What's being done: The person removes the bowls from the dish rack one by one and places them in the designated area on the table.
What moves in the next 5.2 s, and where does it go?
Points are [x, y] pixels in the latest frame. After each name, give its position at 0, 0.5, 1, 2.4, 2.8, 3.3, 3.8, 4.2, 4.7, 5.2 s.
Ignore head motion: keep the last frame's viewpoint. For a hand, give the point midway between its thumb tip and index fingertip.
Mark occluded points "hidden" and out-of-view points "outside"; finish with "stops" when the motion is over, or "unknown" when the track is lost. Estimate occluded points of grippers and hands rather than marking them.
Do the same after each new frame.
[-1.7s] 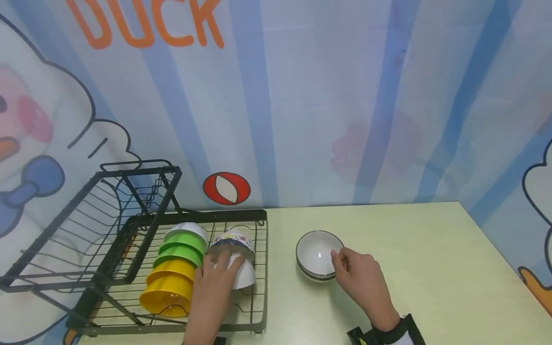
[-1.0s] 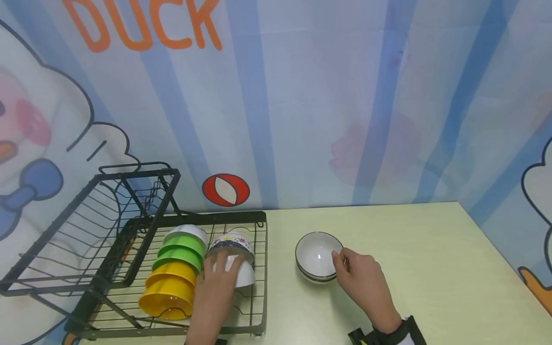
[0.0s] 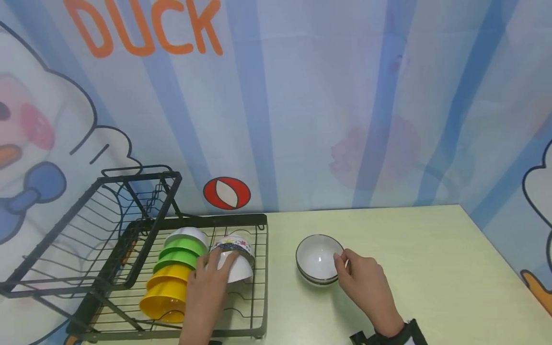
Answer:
white ceramic bowl with blue-trimmed rim: [235, 268] [236, 266] [240, 268] [261, 271] [269, 273] [278, 280] [283, 282] [287, 284] [293, 289] [302, 291]
left hand: [233, 261] [234, 260] [235, 262] [251, 263] [259, 265] [267, 270] [269, 270] [269, 270] [278, 267] [287, 266]
right hand: [332, 257] [331, 258] [330, 258] [305, 269] [291, 275] [294, 271] [297, 272] [299, 267] [302, 261] [311, 260]

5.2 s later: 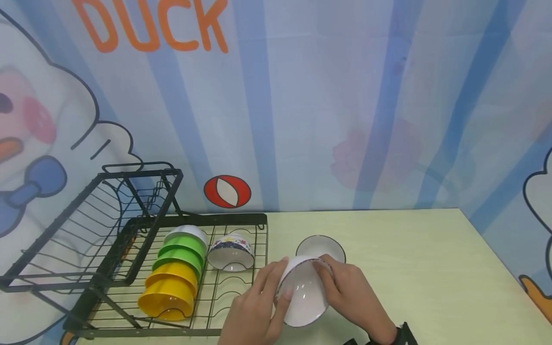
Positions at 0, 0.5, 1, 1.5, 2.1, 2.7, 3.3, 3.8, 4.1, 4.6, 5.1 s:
white ceramic bowl with blue-trimmed rim: [302, 291] [337, 272] [358, 262] [373, 251] [390, 249] [389, 254] [383, 260] stops
left hand: [288, 266] [282, 264] [280, 263] [281, 262] [279, 262] [278, 261] [267, 257] [258, 253] [252, 252] [242, 251] [236, 250]
right hand: [312, 261] [343, 245] [365, 239] [382, 238] [398, 242] [399, 249] [394, 256] [392, 258] [392, 257] [400, 249] [403, 245]

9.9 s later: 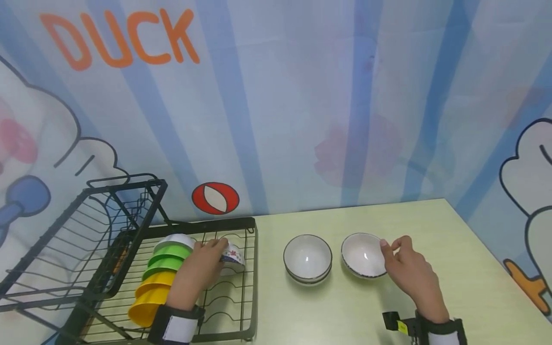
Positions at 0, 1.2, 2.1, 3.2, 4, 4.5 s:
white ceramic bowl with floral pattern: [224, 258] [225, 257] [224, 258] [227, 252] [241, 260] [244, 262]
right hand: [378, 240] [378, 241] [378, 241] [365, 238] [340, 238] [337, 239]

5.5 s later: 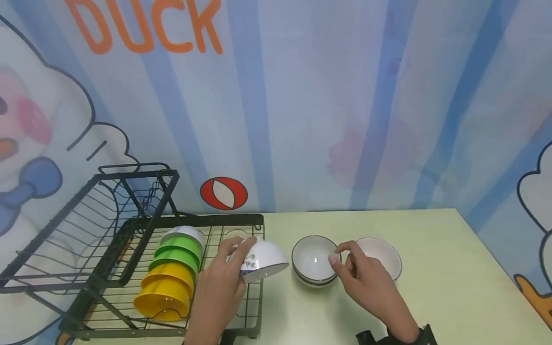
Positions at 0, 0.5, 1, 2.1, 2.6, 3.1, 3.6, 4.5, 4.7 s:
white ceramic bowl with floral pattern: [261, 261] [271, 266] [280, 272] [288, 276] [294, 278] [300, 282] [312, 281] [357, 247] [361, 246]
left hand: [249, 249] [254, 251] [262, 254] [270, 256] [277, 255] [283, 255] [296, 259] stops
right hand: [326, 251] [305, 262] [297, 266] [298, 262] [305, 257] [314, 261] [322, 249] [369, 246] [373, 246]

